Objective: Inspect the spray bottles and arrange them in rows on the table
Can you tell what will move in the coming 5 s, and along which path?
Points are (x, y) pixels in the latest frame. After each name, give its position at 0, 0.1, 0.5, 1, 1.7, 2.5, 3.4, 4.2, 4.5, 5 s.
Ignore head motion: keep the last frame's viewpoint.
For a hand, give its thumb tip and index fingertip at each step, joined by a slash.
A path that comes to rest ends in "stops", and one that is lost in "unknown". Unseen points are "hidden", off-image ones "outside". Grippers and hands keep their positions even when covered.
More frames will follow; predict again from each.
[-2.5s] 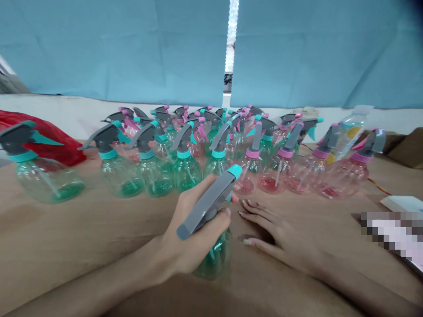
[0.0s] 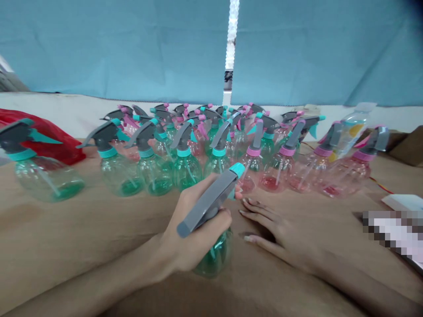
green spray bottle with grey trigger head: (211, 227) (210, 227) (210, 228) (212, 223) (213, 223) (212, 227) hidden (175, 239) (118, 248) (48, 204)
left hand: (223, 213)/(225, 211) (223, 214)/(223, 212) (224, 211)/(231, 208) (228, 204)/(232, 195) (226, 204)/(230, 197) (225, 208)/(230, 203) unknown
right hand: (248, 240)/(240, 212) (249, 239)/(241, 211) (249, 240)/(241, 212) (249, 240)/(241, 211) (249, 240)/(241, 211) (249, 239)/(242, 211) (245, 263)/(236, 216) (173, 301)/(186, 231) (112, 311)/(141, 226) (83, 209)/(104, 184)

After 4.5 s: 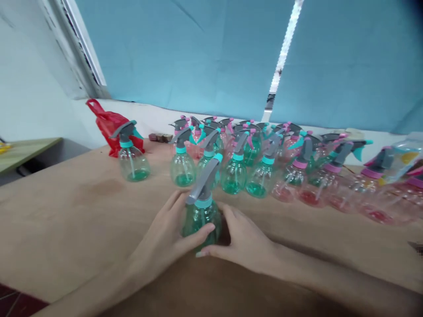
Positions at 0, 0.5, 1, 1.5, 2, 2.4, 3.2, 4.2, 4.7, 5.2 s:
green spray bottle with grey trigger head: (203, 213) (144, 176) (153, 165) (157, 160) (156, 154) stops
green spray bottle with grey trigger head: (182, 159) (182, 159) (181, 162) (183, 162) (180, 169) (185, 201) (250, 209) (265, 201) stops
left hand: (208, 223)/(206, 195) (149, 180)/(142, 170) (157, 167)/(152, 154) (160, 163)/(156, 151) (148, 175)/(143, 161) (198, 183)/(188, 156) (264, 189)/(269, 171) (277, 184)/(286, 168) (279, 184)/(287, 173) (281, 188)/(288, 185)
right hand: (200, 256)/(208, 204) (171, 183)/(180, 168) (172, 169)/(188, 149) (170, 167)/(185, 153) (172, 178)/(184, 155) (181, 221)/(187, 193) (270, 241)/(261, 208) (274, 241)/(263, 209) (275, 247)/(264, 208) (275, 245)/(264, 208)

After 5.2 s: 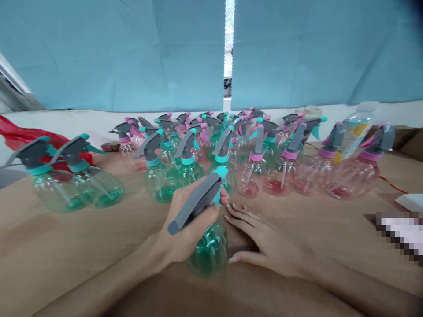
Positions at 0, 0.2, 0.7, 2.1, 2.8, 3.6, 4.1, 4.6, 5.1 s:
left hand: (218, 205)/(228, 199) (219, 202)/(228, 184) (221, 202)/(231, 183) (219, 201)/(229, 181) (218, 203)/(229, 184) (219, 203)/(229, 184) (221, 214)/(229, 177) stops
right hand: (233, 262)/(226, 216) (234, 257)/(226, 216) (234, 254)/(225, 216) (234, 253)/(226, 216) unknown

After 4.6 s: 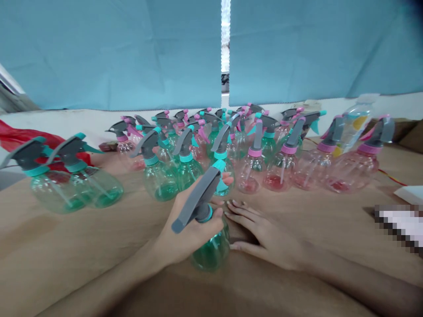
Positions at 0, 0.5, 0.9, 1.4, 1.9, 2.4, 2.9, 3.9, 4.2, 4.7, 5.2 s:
left hand: (219, 210)/(226, 175) (220, 209)/(226, 175) (222, 211)/(229, 176) (215, 212)/(228, 194) (217, 209)/(227, 182) (220, 208)/(227, 176) (218, 209)/(230, 175) (218, 209)/(229, 174) (219, 211)/(231, 178) (217, 211)/(230, 182) (215, 210)/(223, 196)

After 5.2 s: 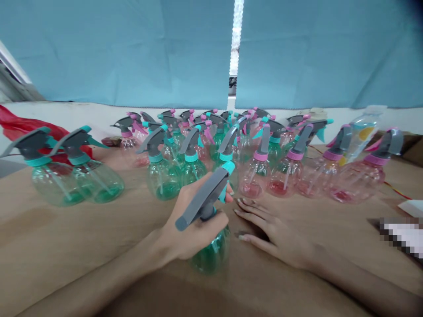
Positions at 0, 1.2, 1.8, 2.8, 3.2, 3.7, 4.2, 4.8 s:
green spray bottle with grey trigger head: (208, 222) (211, 217) (211, 217) (209, 221) (213, 222) (176, 225) (114, 208) (133, 176)
left hand: (221, 211)/(230, 197) (226, 205)/(233, 185) (226, 205)/(232, 184) (223, 210)/(230, 199) (224, 211)/(234, 190) (180, 215)/(187, 192) (79, 215)/(60, 176) (65, 229)/(69, 213)
right hand: (244, 240)/(235, 211) (244, 240)/(235, 210) (243, 239)/(235, 211) (243, 238)/(236, 211) (244, 239)/(236, 211) (185, 277)/(185, 223) (89, 241)/(120, 199) (109, 195)/(131, 164)

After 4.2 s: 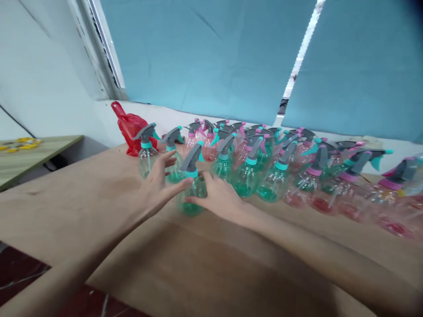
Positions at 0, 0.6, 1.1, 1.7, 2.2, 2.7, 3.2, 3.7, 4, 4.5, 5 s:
green spray bottle with grey trigger head: (192, 183) (196, 164) (197, 161) (198, 158) stops
green spray bottle with grey trigger head: (223, 163) (223, 163) (223, 163) (222, 164) (223, 172) (257, 217) (301, 235) (304, 222) (305, 219) (297, 212) (298, 212)
left hand: (191, 179)/(177, 152) (171, 188)/(167, 179) (182, 190)/(180, 182) (199, 201)/(201, 196) (207, 214)/(206, 210) (284, 202)/(270, 174) (322, 216)/(323, 200) (320, 206)/(324, 202) (318, 207)/(326, 208) (309, 199)/(316, 192) (314, 200)/(319, 193)
right hand: (186, 199)/(198, 177) (187, 173)/(200, 154) (198, 176)/(206, 159) (212, 166)/(226, 156) (215, 174)/(225, 169) (253, 234)/(254, 211) (308, 260)/(294, 225) (299, 245)/(289, 216) (300, 245)/(290, 215) stops

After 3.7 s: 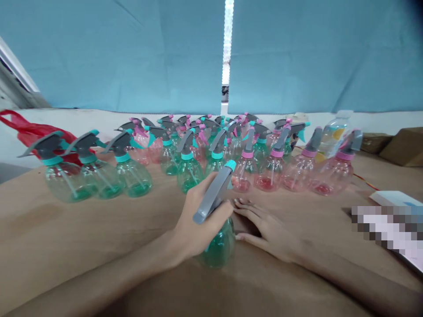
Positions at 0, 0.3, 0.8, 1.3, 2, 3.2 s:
green spray bottle with grey trigger head: (217, 222) (215, 213) (213, 204) (215, 205) (219, 202) (213, 204)
left hand: (227, 202)/(232, 196) (224, 204)/(230, 203) (221, 195)/(228, 186) (225, 195)/(230, 186) (228, 192)/(234, 186) (220, 196)/(222, 195)

